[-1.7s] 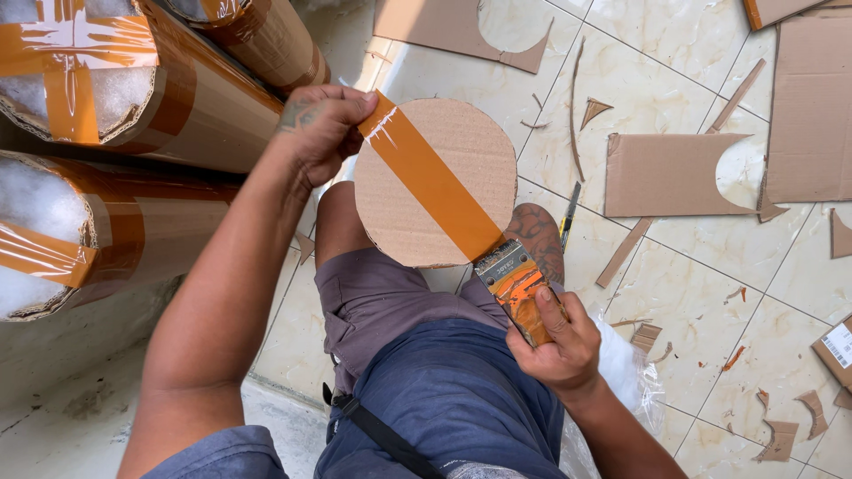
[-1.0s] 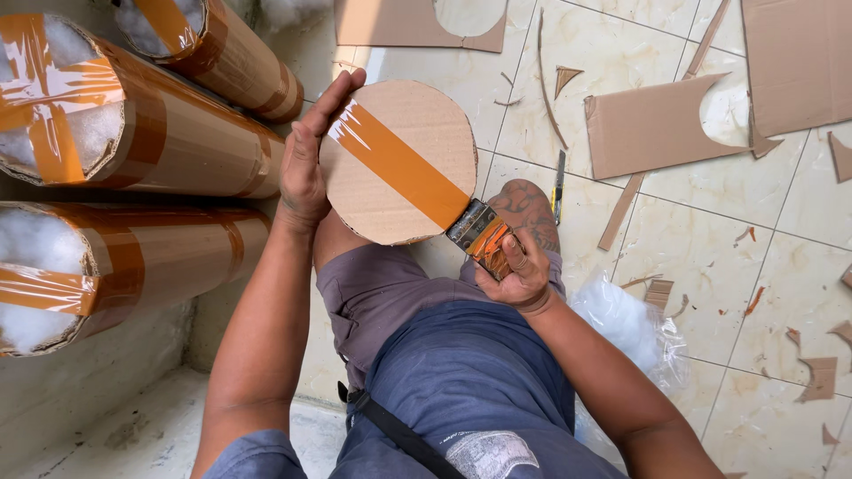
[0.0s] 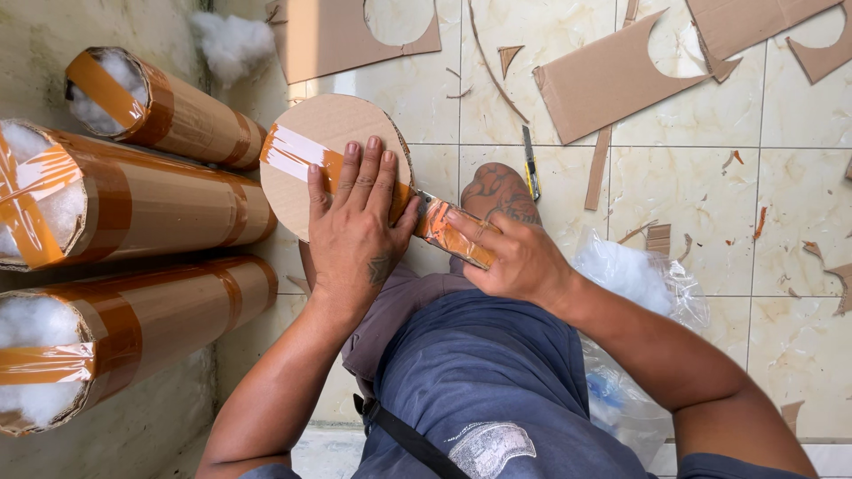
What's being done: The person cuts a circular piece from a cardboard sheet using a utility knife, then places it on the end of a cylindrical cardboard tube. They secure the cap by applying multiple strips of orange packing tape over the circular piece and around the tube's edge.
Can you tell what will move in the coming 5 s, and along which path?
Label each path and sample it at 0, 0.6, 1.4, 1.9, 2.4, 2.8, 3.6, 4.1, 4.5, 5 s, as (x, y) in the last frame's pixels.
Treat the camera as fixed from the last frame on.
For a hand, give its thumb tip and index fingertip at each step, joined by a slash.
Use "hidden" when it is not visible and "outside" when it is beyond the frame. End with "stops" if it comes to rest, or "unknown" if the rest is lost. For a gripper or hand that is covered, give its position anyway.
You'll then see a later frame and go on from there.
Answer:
orange packing tape dispenser: (453, 230) (462, 209) (547, 228) (527, 281) (505, 298) (499, 282) (511, 216) (513, 215) (512, 213) (505, 209)
cardboard tube with round cardboard cap: (335, 168) (334, 169) (396, 169) (395, 171) (395, 171) (395, 171) (395, 171) (395, 171) (402, 175) (396, 162)
left hand: (414, 203)/(389, 154) (410, 192)/(386, 147) (377, 245)/(409, 223) (446, 310)/(437, 250) (450, 281)/(461, 280) (380, 205)/(385, 208) (298, 132)/(303, 142) (319, 139)/(326, 148) (333, 148)/(311, 137) (376, 173)/(350, 94)
right hand: (465, 266)/(445, 213) (472, 220)/(452, 184) (558, 258)/(548, 206) (539, 306)/(554, 274) (517, 323)/(524, 307) (521, 316)/(514, 269) (548, 248)/(519, 190) (544, 243)/(518, 194) (540, 238)/(519, 192) (530, 232)/(515, 189)

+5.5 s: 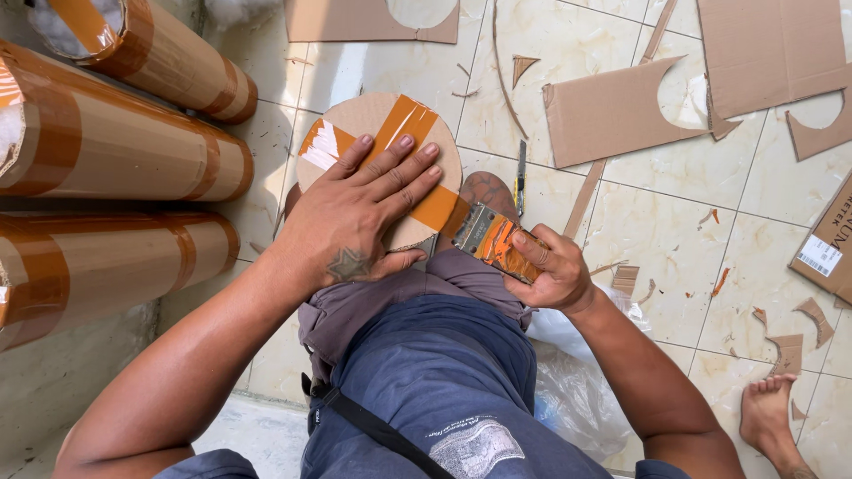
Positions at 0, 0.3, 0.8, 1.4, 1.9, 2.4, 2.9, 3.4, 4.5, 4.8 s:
orange packing tape dispenser: (494, 242) (490, 242) (493, 231) (544, 127) (478, 37) (475, 253) (469, 324) (429, 312) (442, 287) (442, 279)
left hand: (421, 259)/(438, 165) (452, 254)/(429, 166) (456, 212)/(437, 165) (298, 94)/(285, 24) (308, 174)/(294, 134) (397, 233)/(406, 175) (410, 321)/(421, 313) (342, 196)/(348, 198) (332, 82)/(332, 95) (333, 99)/(342, 97)
right hand: (510, 268)/(510, 231) (509, 271)/(499, 228) (517, 266)/(485, 212) (508, 131)/(598, 113) (452, 54)/outside (471, 280)/(512, 274) (483, 371)/(480, 370) (438, 347)/(448, 315) (448, 326)/(464, 279) (444, 305)/(464, 271)

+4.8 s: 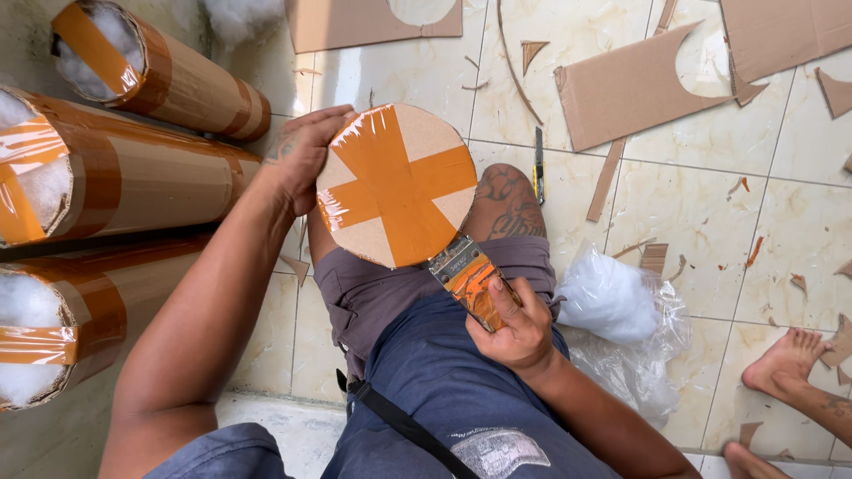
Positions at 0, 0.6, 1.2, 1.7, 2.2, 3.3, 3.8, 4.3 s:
orange packing tape dispenser: (474, 281) (471, 278) (479, 281) (495, 251) (518, 334) (493, 294) (492, 263) (490, 259)
left hand: (351, 113)/(359, 109) (387, 158)/(348, 101) (453, 274)/(374, 157) (442, 251)/(386, 147) (454, 362)/(460, 275) (336, 142)/(340, 155) (322, 78)/(326, 89) (342, 92)/(346, 104)
right hand: (476, 305)/(497, 274) (466, 294)/(491, 270) (487, 322)/(485, 263) (502, 285)/(495, 229) (522, 351)/(551, 346) (507, 329)/(511, 283) (505, 303)/(508, 247) (501, 294)/(505, 248)

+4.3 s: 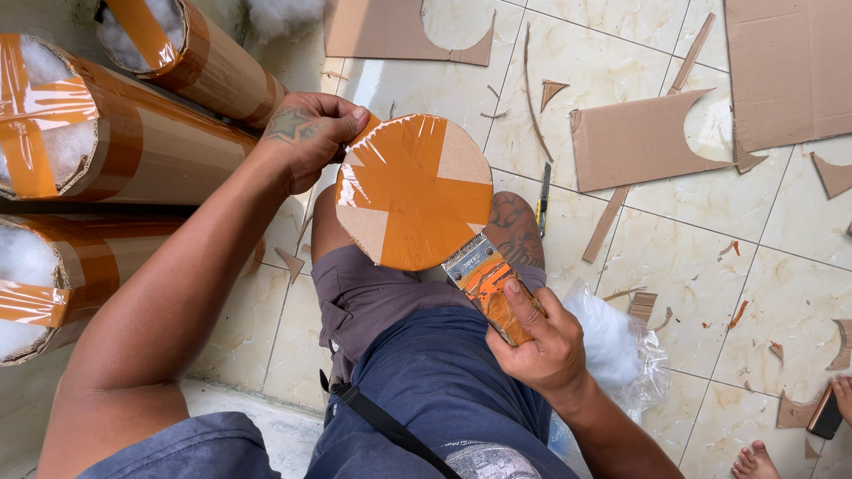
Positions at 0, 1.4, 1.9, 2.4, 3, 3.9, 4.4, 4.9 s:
orange packing tape dispenser: (493, 287) (498, 277) (496, 286) (499, 278) (519, 303) (477, 330) (498, 312) (493, 289)
left hand: (375, 107)/(377, 119) (459, 272)/(451, 136) (457, 315)/(486, 191) (476, 240)/(483, 188) (462, 272)/(482, 225) (436, 285)/(444, 281) (360, 115)/(364, 123) (374, 84)/(371, 94)
right hand: (497, 322)/(510, 279) (487, 295)/(514, 275) (495, 305)/(511, 273) (511, 319)/(507, 256) (531, 340)/(538, 288) (480, 349)/(488, 343) (505, 346)/(519, 304) (500, 328)/(514, 281)

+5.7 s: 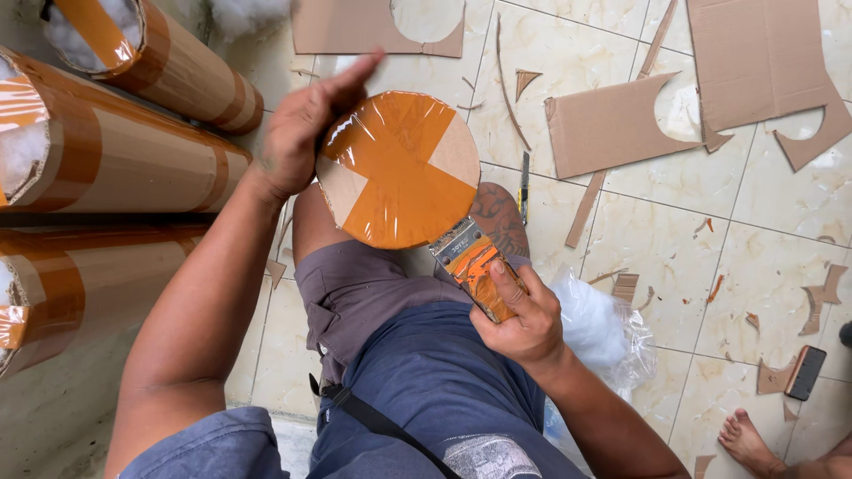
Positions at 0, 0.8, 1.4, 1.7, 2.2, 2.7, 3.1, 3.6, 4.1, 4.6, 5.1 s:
orange packing tape dispenser: (478, 269) (483, 261) (492, 266) (478, 253) (522, 275) (501, 324) (475, 319) (505, 296) (501, 282) (494, 273) (495, 272)
cardboard tube with round cardboard cap: (398, 169) (402, 169) (410, 170) (401, 171) (425, 177) (424, 173) (424, 173) (424, 173) (424, 173) (419, 175) (432, 177)
left hand: (323, 75)/(378, 55) (426, 285)/(473, 181) (467, 231)/(473, 181) (454, 232)/(464, 184) (416, 266)/(450, 224) (453, 313)/(464, 291) (416, 238)/(413, 239) (364, 69)/(358, 78) (375, 75)/(370, 80) (379, 95)/(355, 80) (356, 73)/(419, 68)
right hand: (484, 298)/(497, 261) (483, 289)/(502, 256) (499, 309)/(500, 245) (478, 270)/(475, 221) (531, 313)/(540, 257) (499, 346)/(510, 348) (480, 345)/(499, 322) (509, 334)/(528, 286) (504, 321)/(522, 271) (493, 302)/(515, 262) (489, 298)/(518, 262)

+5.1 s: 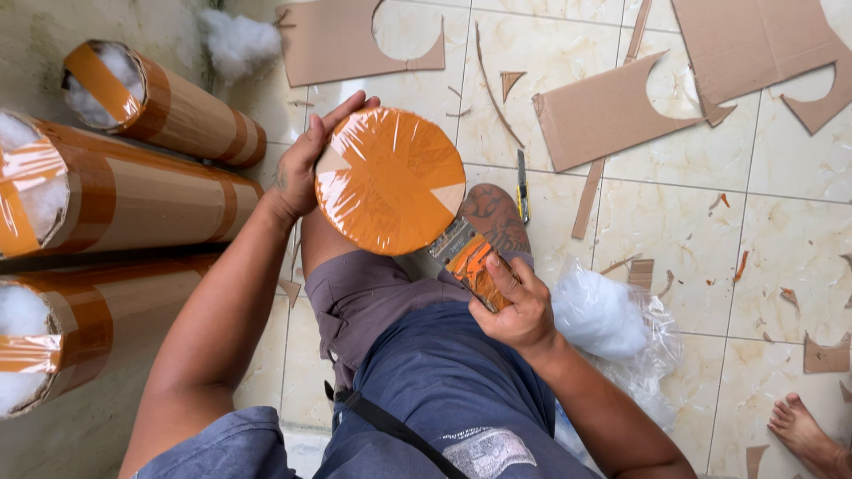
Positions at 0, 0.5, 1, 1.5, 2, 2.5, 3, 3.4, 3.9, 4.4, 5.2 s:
orange packing tape dispenser: (474, 265) (472, 260) (479, 268) (486, 259) (517, 285) (475, 304) (472, 284) (488, 253) (482, 246) stops
left hand: (312, 96)/(373, 83) (454, 284)/(445, 191) (452, 234)/(448, 192) (447, 231)/(447, 189) (408, 267)/(396, 215) (419, 293)/(427, 275) (349, 194)/(351, 195) (302, 105)/(301, 111) (303, 107)/(303, 113) (303, 110)/(302, 115) (330, 118)/(332, 124)
right hand: (475, 292)/(489, 251) (469, 280)/(485, 242) (481, 296)/(483, 249) (496, 286)/(486, 235) (526, 313)/(534, 276) (491, 327)/(476, 321) (498, 316)/(485, 273) (517, 290)/(500, 233) (512, 284)/(494, 225) (510, 283)/(492, 224) (501, 280)/(493, 228)

